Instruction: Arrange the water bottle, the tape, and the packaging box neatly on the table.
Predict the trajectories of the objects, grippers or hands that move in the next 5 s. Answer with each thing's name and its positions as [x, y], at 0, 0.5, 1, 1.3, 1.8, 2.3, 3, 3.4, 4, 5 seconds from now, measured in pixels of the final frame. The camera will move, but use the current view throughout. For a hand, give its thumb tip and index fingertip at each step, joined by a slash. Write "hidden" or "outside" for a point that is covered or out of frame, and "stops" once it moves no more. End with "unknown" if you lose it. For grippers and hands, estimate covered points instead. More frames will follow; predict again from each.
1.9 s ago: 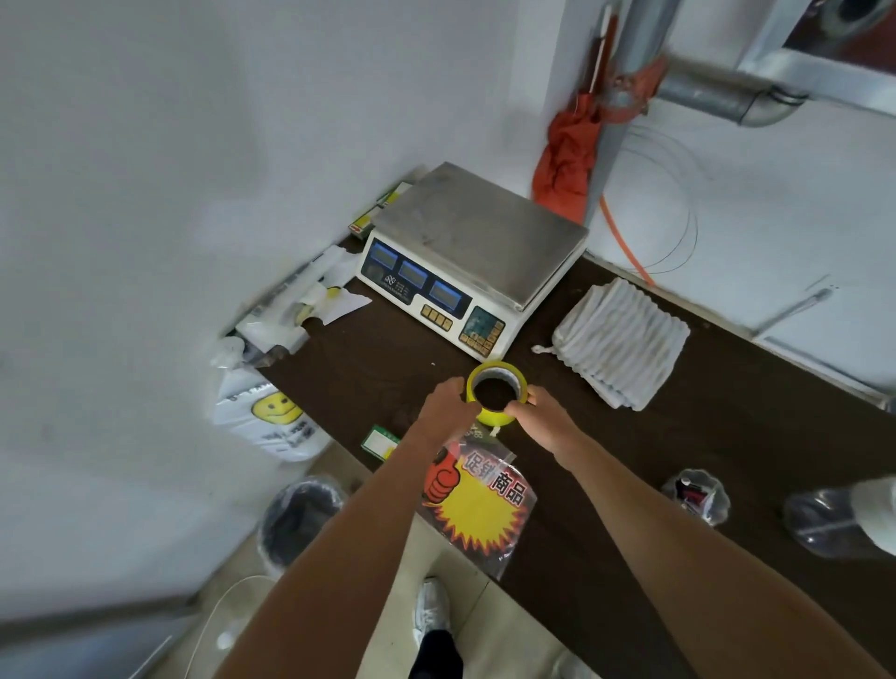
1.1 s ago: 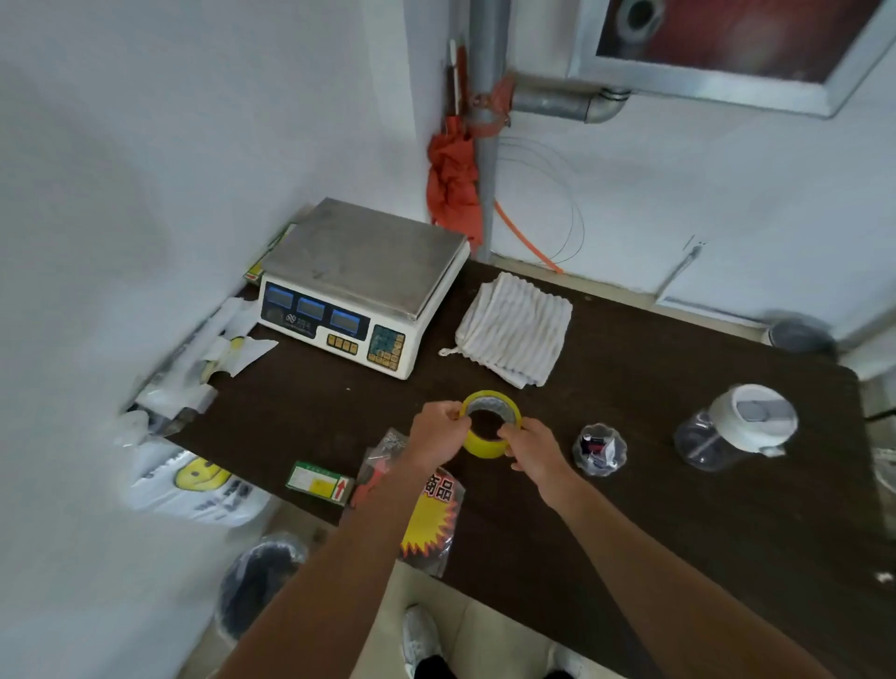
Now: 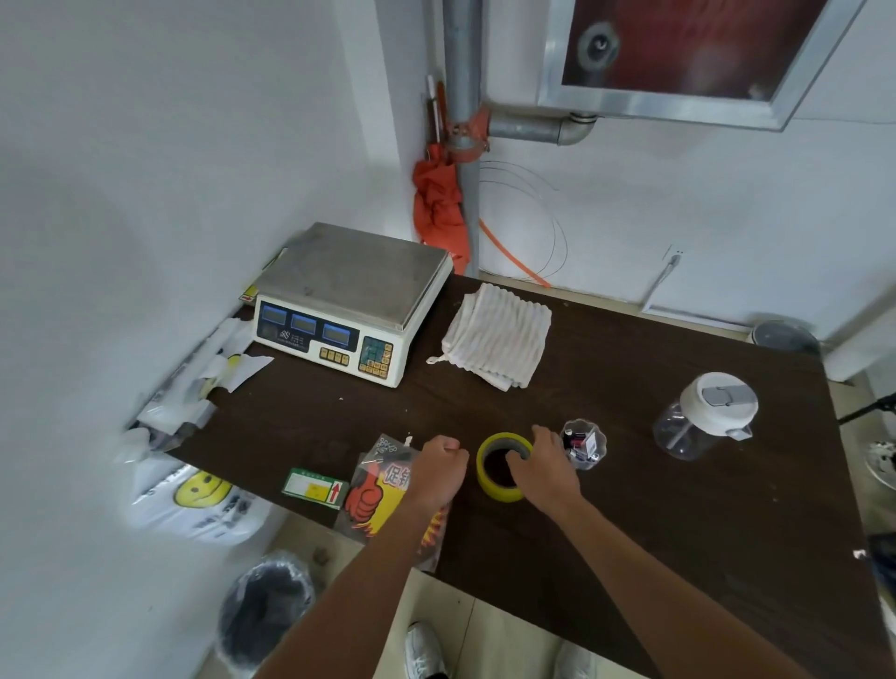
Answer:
green and yellow pack of price labels: [315, 487] [315, 487] [315, 487] [315, 487] [313, 492] [307, 491] [454, 504] [538, 565] [557, 570] [557, 567]
left hand: [464, 450]/[458, 443] [378, 442]/[387, 436] [297, 469]/[292, 453] [298, 484]/[298, 454] [298, 494]/[308, 458] [295, 499]/[294, 477] [442, 515]/[438, 491] [526, 575]/[518, 547] [533, 569]/[528, 545] [526, 565]/[521, 547]
right hand: [511, 451]/[535, 427] [439, 433]/[455, 410] [350, 470]/[361, 465] [312, 485]/[326, 465] [312, 508]/[333, 476] [315, 502]/[325, 480] [464, 516]/[467, 493] [551, 583]/[555, 562] [574, 585]/[571, 562] [579, 580]/[582, 565]

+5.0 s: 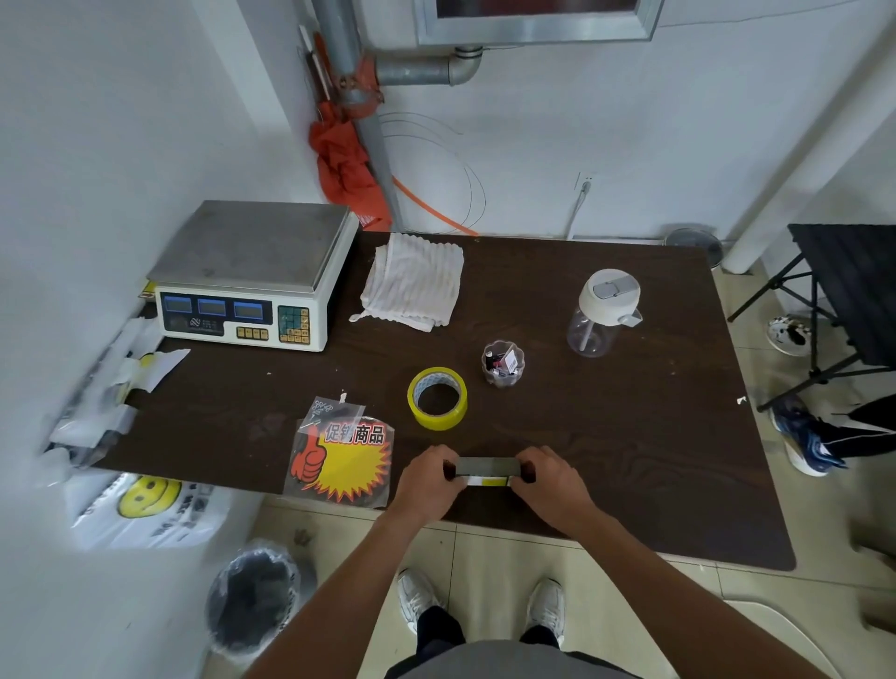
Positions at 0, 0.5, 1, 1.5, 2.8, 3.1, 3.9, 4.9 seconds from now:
small clear zip bag of screws: [332, 420] [332, 420] [332, 420] [332, 420] [339, 414] [357, 413] [507, 404] [526, 432]
left hand: [464, 478]/[458, 465] [456, 474]/[448, 470] [455, 474]/[433, 471] [410, 439]/[405, 448] [322, 415]/[314, 420] [339, 429]/[339, 429] [489, 420]/[490, 410] [474, 414]/[476, 408]
right hand: [511, 478]/[514, 466] [496, 475]/[507, 474] [491, 483]/[515, 471] [439, 447]/[446, 438] [334, 430]/[348, 424] [363, 418]/[358, 428] [514, 426]/[508, 428] [516, 418]/[534, 396]

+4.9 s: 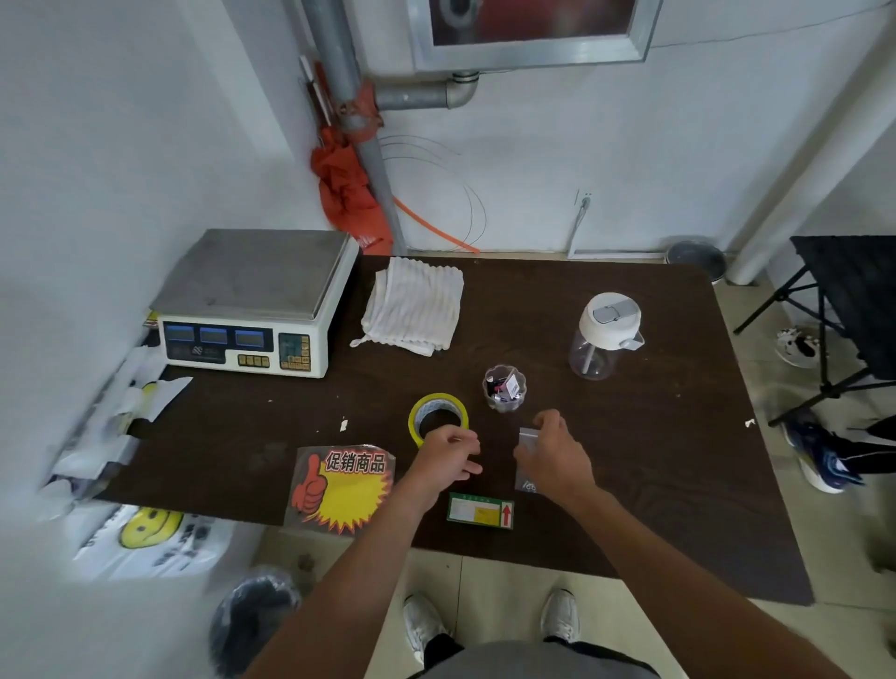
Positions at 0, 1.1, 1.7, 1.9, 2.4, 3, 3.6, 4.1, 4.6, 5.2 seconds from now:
pack of red and yellow promotional signs: [342, 490] [341, 492] [343, 496] [339, 499] [324, 496] [389, 435] [577, 430] [649, 460] [644, 462] [646, 471]
left hand: [475, 443]/[477, 436] [311, 493]/[288, 495] [309, 498]/[291, 515] [302, 498]/[272, 512] [291, 493]/[293, 509] [352, 448]/[366, 442] [524, 442]/[527, 435] [600, 459]/[609, 467] [630, 498]/[626, 475] [621, 544]/[625, 492]
right hand: [518, 447]/[536, 423] [372, 505]/[389, 499] [359, 516]/[370, 498] [362, 512]/[364, 510] [357, 521]/[352, 521] [429, 442]/[423, 440] [615, 447]/[612, 447] [695, 475]/[698, 469] [689, 481]/[695, 482] [623, 489]/[628, 450]

